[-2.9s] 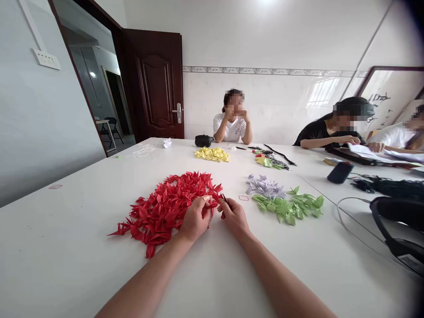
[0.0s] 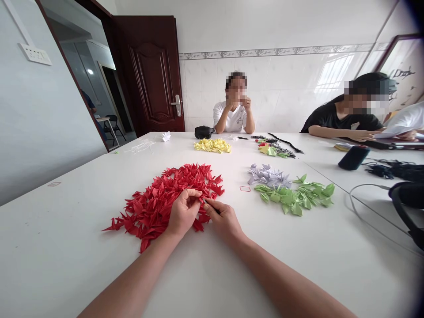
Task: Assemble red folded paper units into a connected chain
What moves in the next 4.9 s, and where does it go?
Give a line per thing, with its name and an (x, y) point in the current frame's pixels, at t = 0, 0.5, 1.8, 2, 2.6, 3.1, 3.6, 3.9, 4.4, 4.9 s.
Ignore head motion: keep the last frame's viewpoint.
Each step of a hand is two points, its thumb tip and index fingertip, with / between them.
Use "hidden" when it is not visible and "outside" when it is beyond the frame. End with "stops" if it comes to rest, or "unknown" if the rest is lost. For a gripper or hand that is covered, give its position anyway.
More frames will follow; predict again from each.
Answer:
black thread snips: (213, 208) (213, 208) (243, 188) (243, 188) (242, 187) (243, 190) (239, 189) (239, 189) (232, 188) (219, 202)
red folded paper unit: (201, 201) (201, 200) (236, 192) (236, 191) (237, 195) (237, 187) (231, 189) stops
left hand: (200, 199)/(200, 195) (201, 199)/(200, 196) (205, 212)/(214, 209) (204, 210)/(213, 208) (201, 202)/(210, 197) (194, 197)/(195, 193) (187, 193)/(190, 188) (192, 194)/(191, 188) (193, 194)/(192, 187) (200, 194)/(196, 188)
right hand: (206, 204)/(199, 204) (206, 205)/(201, 209) (239, 189)/(236, 194) (238, 188)/(236, 192) (239, 189)/(239, 186) (237, 189)/(236, 187) (236, 189)/(234, 186) (236, 189)/(234, 186) (229, 187)/(224, 188) (209, 202)/(209, 199)

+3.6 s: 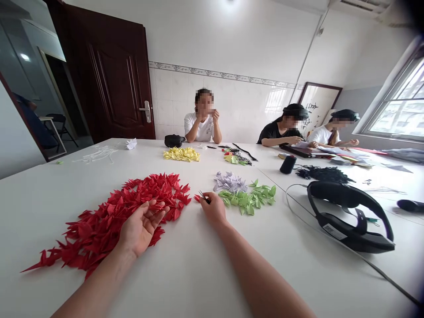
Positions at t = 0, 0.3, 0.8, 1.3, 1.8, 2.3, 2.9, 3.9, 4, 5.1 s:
black thread snips: (205, 198) (206, 198) (197, 198) (184, 213) (183, 217) (184, 215) (185, 214) (185, 214) (185, 214) (182, 220)
red folded paper unit: (156, 208) (161, 207) (160, 207) (168, 209) (165, 214) (168, 211) (169, 210) (169, 211) (169, 212) (165, 213)
left hand: (151, 207)/(155, 202) (157, 208)/(156, 202) (158, 208)/(157, 201) (164, 207)/(161, 201) (171, 213)/(163, 204) (169, 213)/(167, 206) (169, 213)/(168, 209) (172, 214)/(170, 207) (173, 215)/(170, 207) (169, 213)/(167, 206)
right hand: (203, 199)/(202, 196) (203, 198)/(201, 196) (195, 197)/(191, 198) (174, 215)/(175, 211) (174, 217)/(172, 220) (175, 215)/(174, 217) (175, 212)/(173, 217) (175, 212)/(173, 216) (175, 212)/(173, 216) (175, 220)/(168, 217)

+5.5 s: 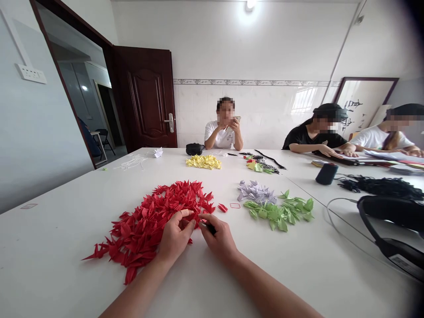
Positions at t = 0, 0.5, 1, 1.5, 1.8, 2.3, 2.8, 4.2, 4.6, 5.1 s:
right hand: (203, 227)/(197, 218) (202, 227)/(197, 219) (200, 225)/(198, 225) (201, 220)/(200, 219) (202, 219)/(199, 221) (200, 221)/(197, 231) (200, 223)/(196, 231) (200, 223)/(198, 230) (200, 224)/(198, 231) (200, 222)/(199, 219)

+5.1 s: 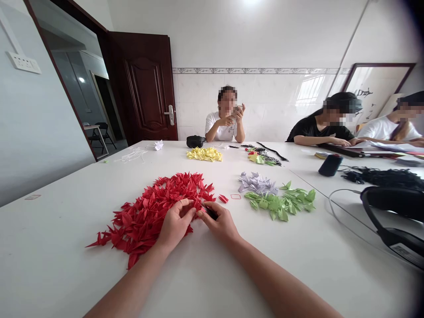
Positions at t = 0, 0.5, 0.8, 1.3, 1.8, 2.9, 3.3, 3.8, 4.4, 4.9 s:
black thread snips: (210, 212) (232, 198) (238, 196) (212, 209) (202, 211) (213, 197) (274, 169) (369, 159) (302, 156) (347, 162)
red folded paper unit: (197, 205) (225, 194) (230, 197) stops
left hand: (196, 208)/(194, 201) (199, 213)/(199, 206) (200, 219)/(205, 211) (203, 228)/(205, 214) (190, 217)/(192, 207) (194, 213)/(196, 198) (195, 213)/(197, 203) (191, 214)/(196, 200) (197, 214)/(196, 203) (198, 215)/(201, 209)
right hand: (200, 212)/(199, 209) (226, 195)/(223, 198) (233, 195)/(232, 197) (207, 207)/(204, 198) (202, 214)/(192, 207) (207, 193)/(206, 203) (293, 155)/(283, 157) (407, 157)/(399, 151) (333, 146)/(324, 142) (379, 160)/(374, 153)

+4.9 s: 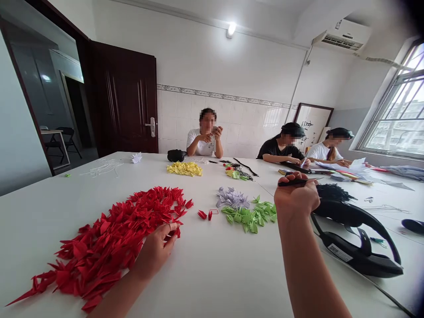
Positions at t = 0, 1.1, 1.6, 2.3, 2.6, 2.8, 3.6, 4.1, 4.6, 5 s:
black thread snips: (293, 183) (211, 193) (210, 193) (187, 205) (185, 212) (184, 215) (185, 222) stops
left hand: (177, 235)/(180, 227) (178, 233)/(182, 233) (176, 233)/(181, 232) (175, 229)/(176, 227) (175, 228)/(175, 225) (176, 228)/(174, 223) (174, 229)/(174, 222) (175, 229)/(173, 222) (172, 225)/(175, 226) (173, 226)/(172, 220)
right hand: (312, 182)/(307, 177) (213, 182)/(204, 184) (212, 182)/(204, 184) (188, 203)/(185, 219) (182, 211)/(182, 227) (183, 213)/(182, 229) (184, 220)/(184, 235) stops

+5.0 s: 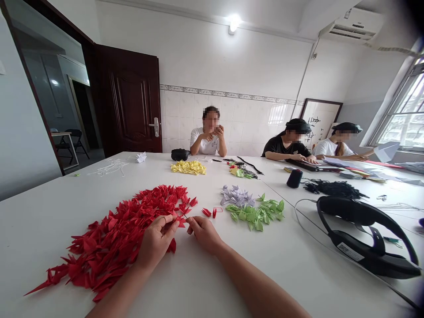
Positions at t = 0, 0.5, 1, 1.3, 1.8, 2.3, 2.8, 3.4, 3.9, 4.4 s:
black thread snips: (189, 220) (184, 225) (185, 225) (185, 225) (190, 218) (191, 227) (212, 213) (205, 216) (196, 226) (195, 228)
red folded paper unit: (180, 220) (177, 222) (177, 221) (178, 220) (178, 221) (180, 223) (208, 213) stops
red folded paper unit: hidden hidden hidden hidden hidden hidden (172, 244) (175, 235) (176, 224) (175, 223)
left hand: (178, 223)/(177, 217) (177, 223)/(176, 214) (176, 224)/(177, 216) (176, 224)/(177, 216) (176, 223)/(177, 219) (181, 227)/(180, 214) (173, 250)/(178, 241) (173, 237)/(182, 234) (175, 227)/(178, 219) (176, 226)/(177, 215)
right hand: (188, 217)/(188, 232) (185, 225)/(181, 236) (185, 227)/(183, 237) (185, 227)/(183, 237) (189, 217)/(188, 229) (181, 230)/(179, 227) (210, 214)/(208, 213) (204, 218)/(200, 209) (194, 228)/(187, 225) (191, 229)/(185, 228)

